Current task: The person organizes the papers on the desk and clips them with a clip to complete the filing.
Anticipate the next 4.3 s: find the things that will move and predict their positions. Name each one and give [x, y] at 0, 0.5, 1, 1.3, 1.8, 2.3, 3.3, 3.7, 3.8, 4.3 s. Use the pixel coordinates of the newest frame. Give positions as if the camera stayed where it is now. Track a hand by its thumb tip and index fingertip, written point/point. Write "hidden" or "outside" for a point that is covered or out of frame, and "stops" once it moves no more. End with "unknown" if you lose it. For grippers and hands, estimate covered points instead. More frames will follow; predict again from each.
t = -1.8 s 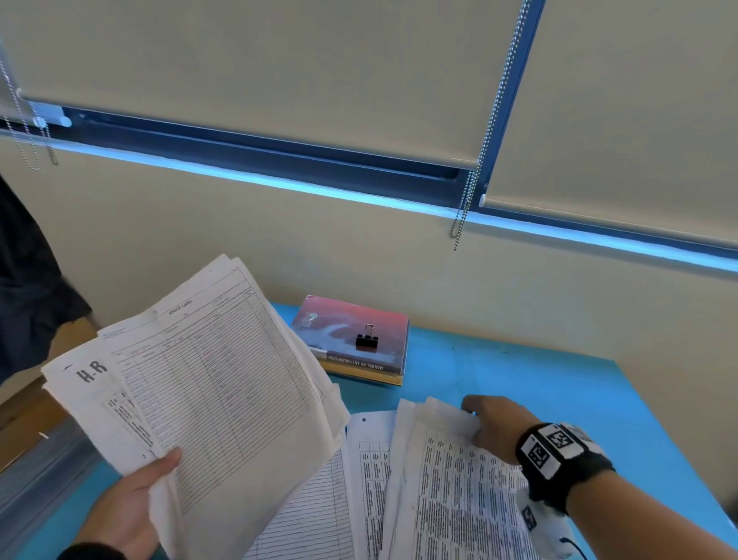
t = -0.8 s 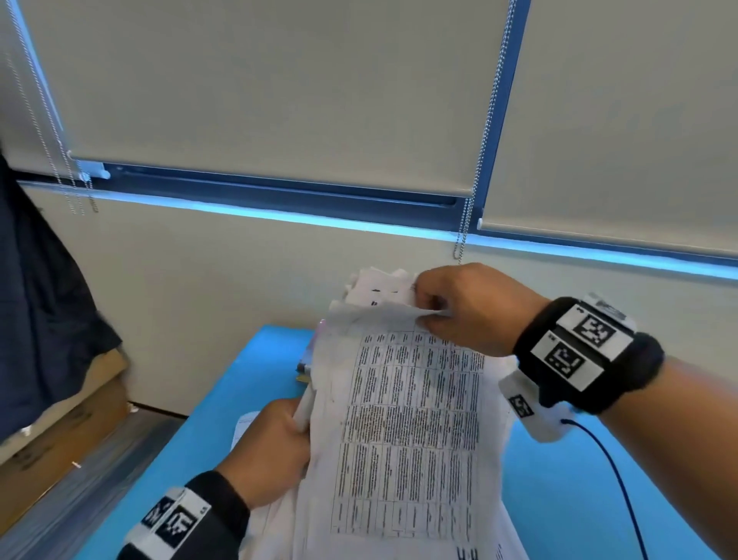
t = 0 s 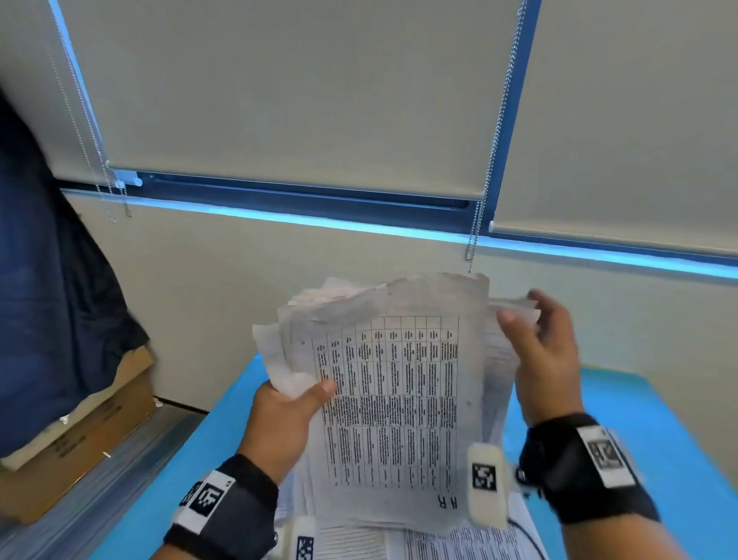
thick stack of printed papers: [390, 404] [388, 418] [396, 410] [399, 405] [402, 393] [394, 395] hidden hidden hidden [182, 416]
printed sheet marked ADMIN: [455, 545] [455, 545] [455, 545] [455, 545] [455, 545] [455, 545] [428, 465] [433, 469] [437, 458] [304, 445]
left hand: [333, 381]/[328, 368] [341, 399]/[332, 376] [337, 369]/[338, 345] [348, 351]/[343, 326] [350, 373]/[353, 363] [354, 404]/[355, 390] unknown
right hand: [498, 312]/[516, 290] [444, 380]/[446, 354] [449, 369]/[452, 351] [455, 350]/[455, 337] [451, 371]/[453, 368] [435, 408]/[440, 402] [432, 435]/[429, 409] [463, 429]/[459, 436] [477, 417]/[471, 424] [343, 412]/[342, 412]

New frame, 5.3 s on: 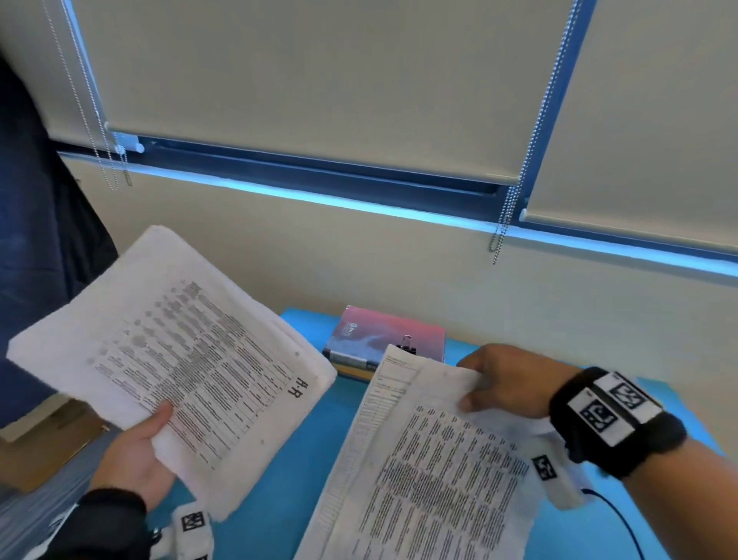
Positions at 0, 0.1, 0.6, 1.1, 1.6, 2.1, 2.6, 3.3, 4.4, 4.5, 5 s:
thick stack of printed papers: [182, 367] [216, 361] [400, 424] [437, 441] [418, 429] [417, 411] [429, 398] [398, 412] [406, 438] [409, 424] [409, 439]
printed sheet marked ADMIN: [438, 479] [447, 475] [471, 466] [489, 477] hidden hidden hidden hidden hidden hidden hidden
ruled form sheet: [360, 445] [359, 441] [347, 426] [362, 386] hidden hidden hidden hidden hidden hidden hidden
left hand: [174, 403]/[186, 387] [201, 394]/[210, 373] [352, 426]/[355, 456] [389, 420]/[380, 389] [354, 406]/[356, 386] [363, 402]/[359, 376] [346, 429]/[307, 409] [304, 386]/[309, 376] [306, 432]/[316, 412] [299, 421]/[313, 398] [307, 435]/[312, 398]
right hand: [461, 409]/[460, 402] [464, 396]/[468, 392] [443, 332]/[439, 311] [456, 347]/[471, 338] [505, 404]/[513, 371] [476, 410]/[471, 383] [474, 407]/[467, 403] [515, 426]/[507, 404] [508, 437]/[506, 414] [512, 428]/[511, 405] [522, 447]/[511, 398]

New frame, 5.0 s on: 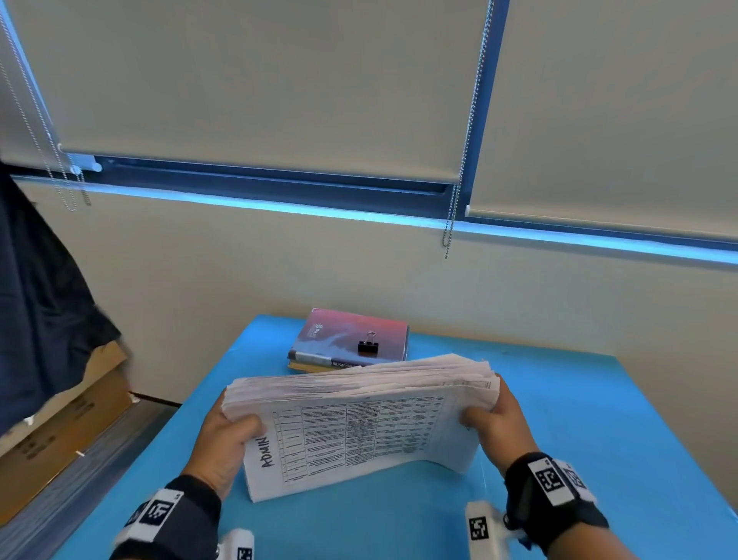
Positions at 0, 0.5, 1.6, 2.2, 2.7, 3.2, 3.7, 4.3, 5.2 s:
thick stack of printed papers: [362, 425] [360, 434] [366, 380] [361, 412] [354, 467] [351, 493] [355, 476] [348, 497] [348, 497]
black binder clip: [368, 346] [368, 346] [368, 346] [368, 346] [368, 346] [368, 346] [368, 346] [369, 333] [370, 428]
left hand: [264, 430]/[271, 395] [252, 433]/[257, 409] [310, 355]/[314, 339] [289, 402]/[299, 380] [297, 448]/[291, 452] [291, 473]/[278, 455] [375, 496]/[370, 433] [370, 470]/[373, 440] [359, 405]/[378, 413]
right hand: [466, 422]/[456, 379] [451, 422]/[442, 406] [432, 367]/[427, 362] [430, 388]/[422, 378] [414, 432]/[412, 432] [407, 471]/[415, 470] [410, 438]/[419, 439] [357, 341]/[375, 342] [357, 433]/[375, 432]

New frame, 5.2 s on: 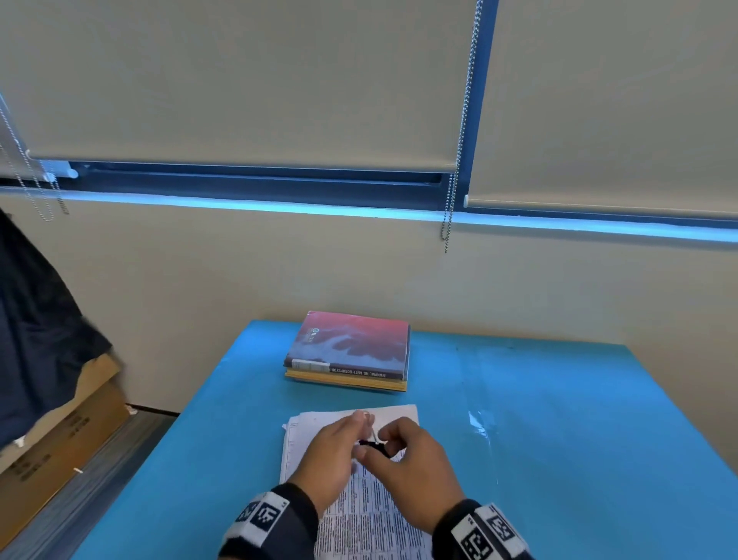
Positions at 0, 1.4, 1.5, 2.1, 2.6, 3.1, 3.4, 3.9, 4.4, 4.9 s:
black binder clip: [374, 446] [338, 491] [334, 483] [342, 454] [336, 451] [357, 456] [360, 456] [353, 451] [351, 411] [347, 413]
left hand: [361, 416]/[382, 424] [342, 454]/[355, 479] [336, 450]/[351, 472] [326, 442]/[334, 448] [335, 446]/[337, 438] [338, 406]/[346, 393] [337, 425]/[339, 418] [327, 420]/[329, 411] [326, 418]/[331, 414] [328, 414]/[332, 415]
right hand: [360, 449]/[379, 446] [363, 467]/[375, 461] [356, 478]/[376, 476] [340, 455]/[358, 491] [343, 433]/[353, 461] [356, 434]/[363, 455] [357, 436]/[364, 456] [356, 448]/[364, 444] [351, 407]/[351, 403] [345, 412]/[345, 402]

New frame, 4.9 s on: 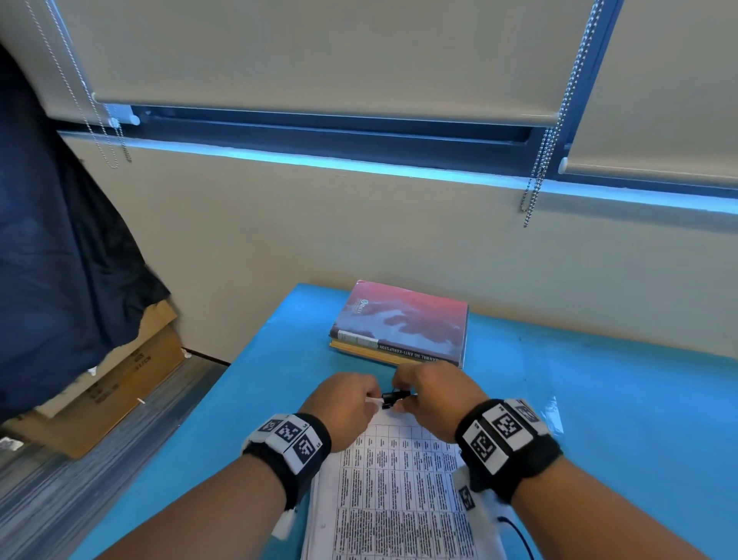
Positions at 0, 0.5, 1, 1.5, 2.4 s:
left hand: [375, 397]/[379, 397] [388, 394]/[391, 387] [388, 390]/[393, 389] [391, 393]/[388, 396] [339, 418]/[339, 404]
right hand: [395, 399]/[395, 387] [396, 410]/[386, 375] [403, 405]/[389, 384] [407, 382]/[404, 394] [468, 418]/[458, 415]

